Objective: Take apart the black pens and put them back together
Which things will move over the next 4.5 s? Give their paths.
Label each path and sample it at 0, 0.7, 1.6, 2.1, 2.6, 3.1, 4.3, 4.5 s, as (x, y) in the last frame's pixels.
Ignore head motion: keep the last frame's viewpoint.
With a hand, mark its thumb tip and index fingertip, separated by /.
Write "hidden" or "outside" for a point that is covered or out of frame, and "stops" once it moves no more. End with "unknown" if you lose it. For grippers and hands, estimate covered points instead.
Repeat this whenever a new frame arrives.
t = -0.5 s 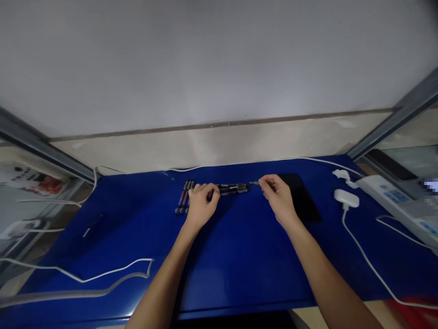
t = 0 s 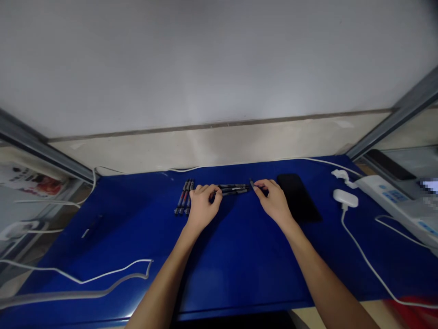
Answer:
pen cap: (252, 185) (251, 186) (266, 183) stops
left hand: (220, 191)/(221, 196) (222, 192)/(222, 196) (231, 196)/(229, 199) (224, 190)/(223, 199) (223, 190)/(222, 199) stops
right hand: (257, 188)/(255, 185) (255, 192)/(251, 186) (242, 192)/(244, 205) (247, 188)/(252, 203) (248, 189)/(248, 200) (250, 186)/(249, 195) stops

